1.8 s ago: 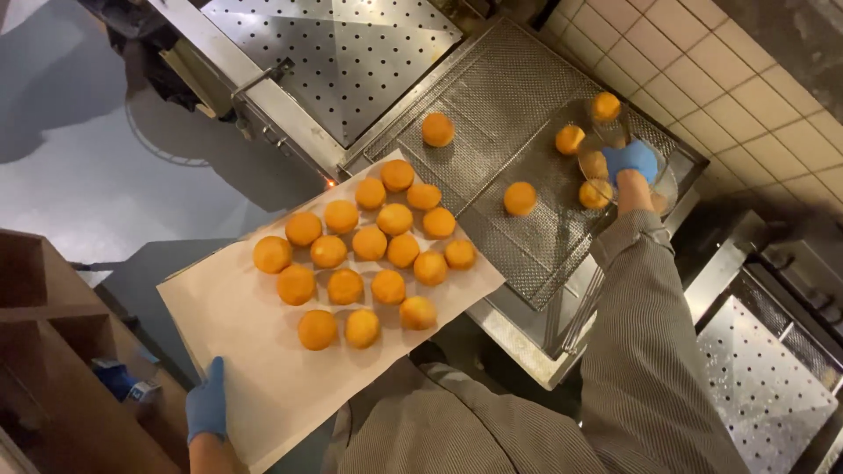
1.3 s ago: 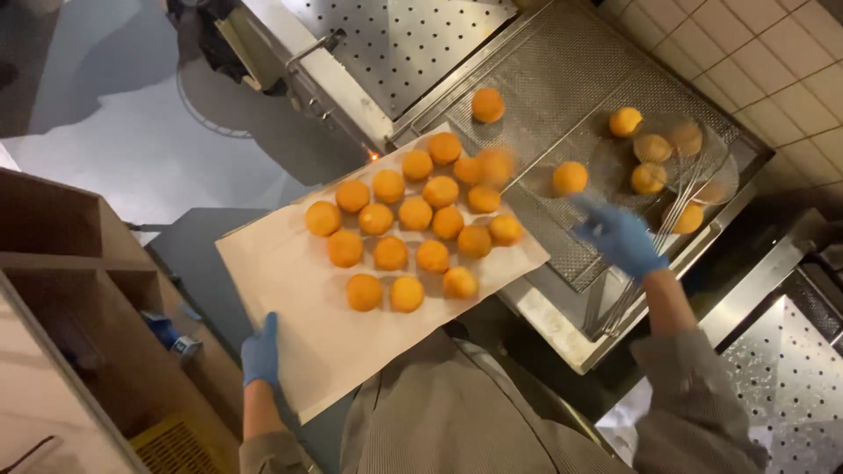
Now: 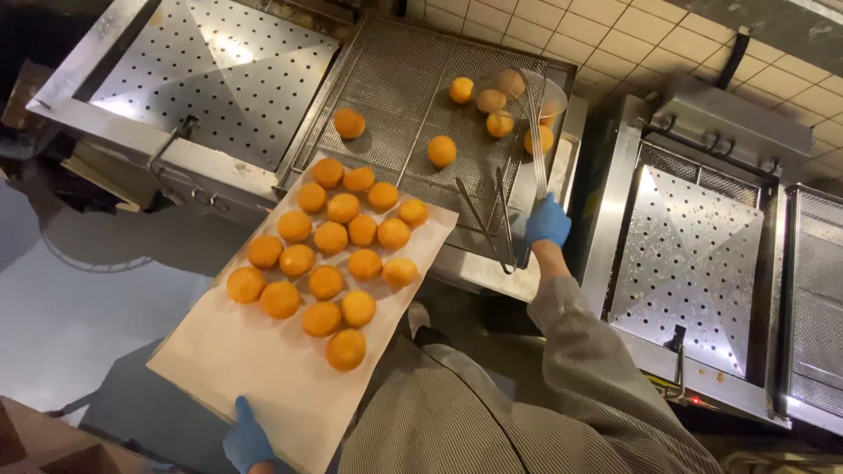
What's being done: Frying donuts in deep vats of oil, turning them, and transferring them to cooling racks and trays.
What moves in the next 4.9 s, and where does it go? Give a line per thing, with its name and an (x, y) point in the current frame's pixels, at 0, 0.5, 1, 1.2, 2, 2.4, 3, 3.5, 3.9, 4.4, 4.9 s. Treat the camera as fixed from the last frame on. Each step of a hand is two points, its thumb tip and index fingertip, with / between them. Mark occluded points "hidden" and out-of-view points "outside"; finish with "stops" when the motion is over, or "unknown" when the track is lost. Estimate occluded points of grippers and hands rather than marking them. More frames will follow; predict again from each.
paper-lined baking tray: (303, 313) (299, 315) (296, 321) (297, 320) (324, 310) (327, 298) (320, 308) (327, 307) (323, 304) (315, 314) (336, 295)
round wire skimmer: (533, 118) (567, 111) (538, 90) stops
metal tongs: (493, 224) (493, 224) (493, 224) (493, 224) (473, 170) (233, 313) (460, 147) (344, 205) (301, 227) (455, 102) (308, 288)
dark golden donut: (548, 108) (548, 108) (548, 108) (548, 108) (442, 145) (185, 333) (205, 317) stops
round golden donut: (491, 100) (491, 100) (491, 100) (491, 100) (491, 100) (491, 100) (449, 130) (321, 196) (251, 321) stops
round golden donut: (461, 90) (461, 90) (461, 90) (461, 90) (461, 90) (461, 90) (461, 90) (461, 90) (461, 90) (452, 89) (290, 309)
left hand: (242, 399)/(253, 422) (238, 405)/(252, 428) (237, 407)/(244, 431) (237, 405)/(245, 429) (253, 407)/(259, 424) (251, 392)/(262, 413) (250, 398)/(261, 420) (260, 402)/(261, 414) (249, 395)/(263, 416) (240, 408)/(253, 427) (252, 395)/(268, 418)
right hand: (539, 213)/(547, 200) (584, 221)/(587, 210) (525, 216)/(541, 208) (484, 256)/(509, 233) (508, 202)/(515, 188) (282, 310)/(287, 310) (477, 169)/(497, 161) (411, 222)/(405, 194) (361, 250)/(354, 227) (470, 125)/(488, 118) (388, 283)/(362, 258)

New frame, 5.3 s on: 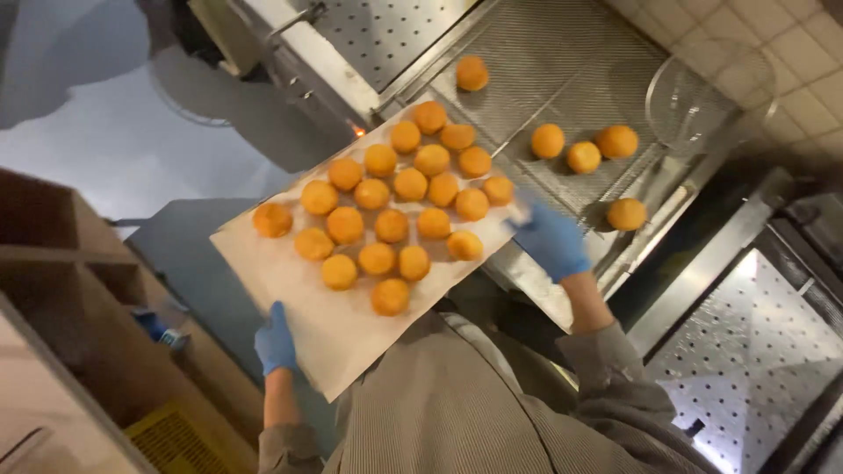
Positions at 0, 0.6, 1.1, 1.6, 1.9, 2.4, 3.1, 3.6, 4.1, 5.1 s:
paper-lined baking tray: (373, 248) (376, 242) (373, 240) (371, 240) (378, 240) (392, 235) (382, 234) (390, 232) (380, 240) (344, 179)
metal tongs: (485, 195) (605, 185) (407, 318) (659, 247) (659, 237) (391, 228) (568, 160) (430, 209) (467, 195) (570, 213)
round golden donut: (584, 157) (586, 145) (354, 317) (367, 309) stops
round golden donut: (626, 213) (626, 213) (626, 213) (626, 213) (649, 200) (345, 202) (288, 248) stops
round golden donut: (547, 141) (547, 141) (547, 141) (547, 141) (547, 141) (547, 141) (547, 141) (385, 185) (320, 287) (320, 287)
left hand: (281, 302)/(282, 327) (279, 302)/(287, 320) (282, 307)/(285, 325) (285, 306)/(294, 316) (291, 305)/(301, 320) (296, 302)/(306, 307) (294, 298)/(299, 301) (296, 310)/(292, 295) (286, 309)/(286, 293) (235, 247)/(242, 214)
right hand: (507, 225)/(520, 202) (604, 223)/(625, 208) (455, 335)/(438, 302) (652, 280)/(685, 271) (657, 273)/(679, 266) (442, 252)/(435, 217) (564, 193)/(594, 179) (490, 231)/(479, 201) (494, 242)/(501, 217) (451, 201)/(442, 190)

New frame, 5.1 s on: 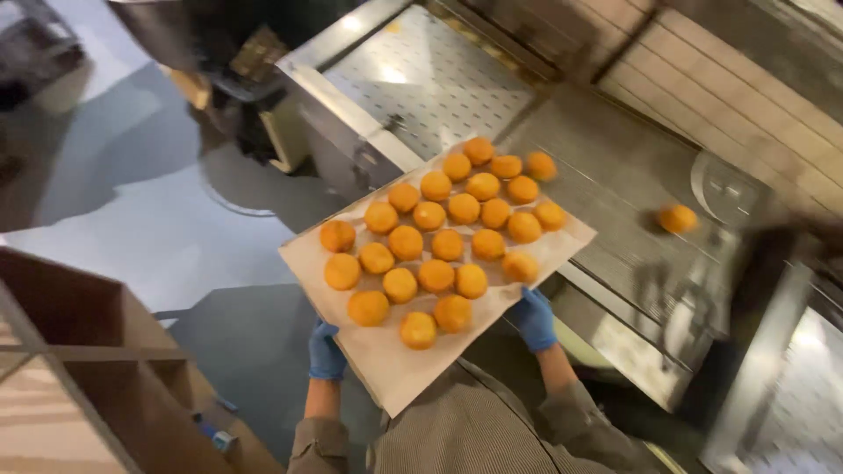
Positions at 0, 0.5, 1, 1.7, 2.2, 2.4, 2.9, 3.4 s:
paper-lined baking tray: (432, 266) (282, 158) (67, 54) outside outside outside outside outside
left hand: (334, 328)/(338, 296) (192, 246)/(185, 219) outside outside outside outside outside outside
right hand: (527, 287)/(516, 277) (380, 159)/(378, 151) (185, 29)/(172, 15) outside outside outside outside outside

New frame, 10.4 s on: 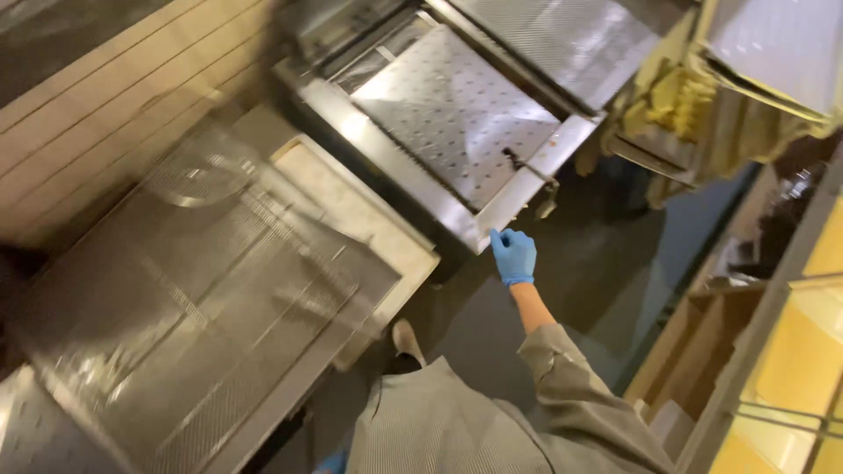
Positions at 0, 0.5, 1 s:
perforated steel fryer lid: (454, 116) (454, 116) (438, 160)
right hand: (491, 237)/(500, 248) (543, 274)/(549, 253) (512, 264)/(507, 261)

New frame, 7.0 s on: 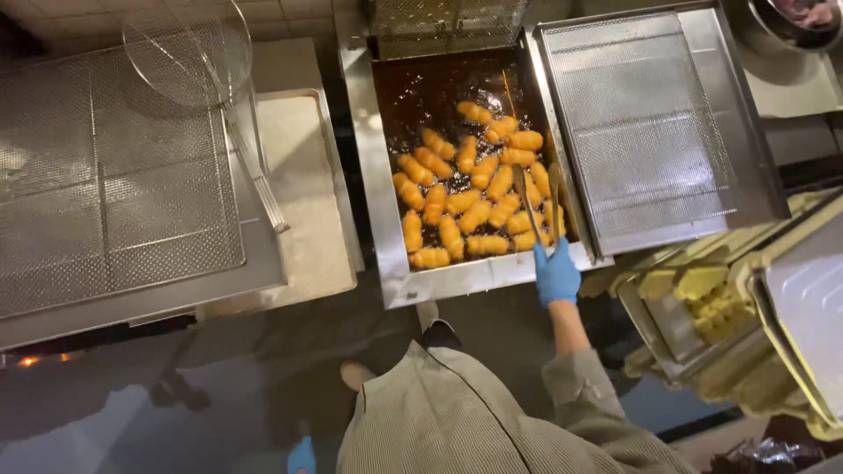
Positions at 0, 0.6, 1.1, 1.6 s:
metal tongs: (540, 211) (291, 252) (221, 260) (221, 260)
perforated steel fryer lid: (445, 24) (445, 24) (445, 24) outside
left hand: (307, 440)/(304, 447) (259, 438)/(263, 446) unknown
right hand: (533, 246)/(560, 237) (332, 291)/(352, 253) (314, 234)/(320, 210) outside

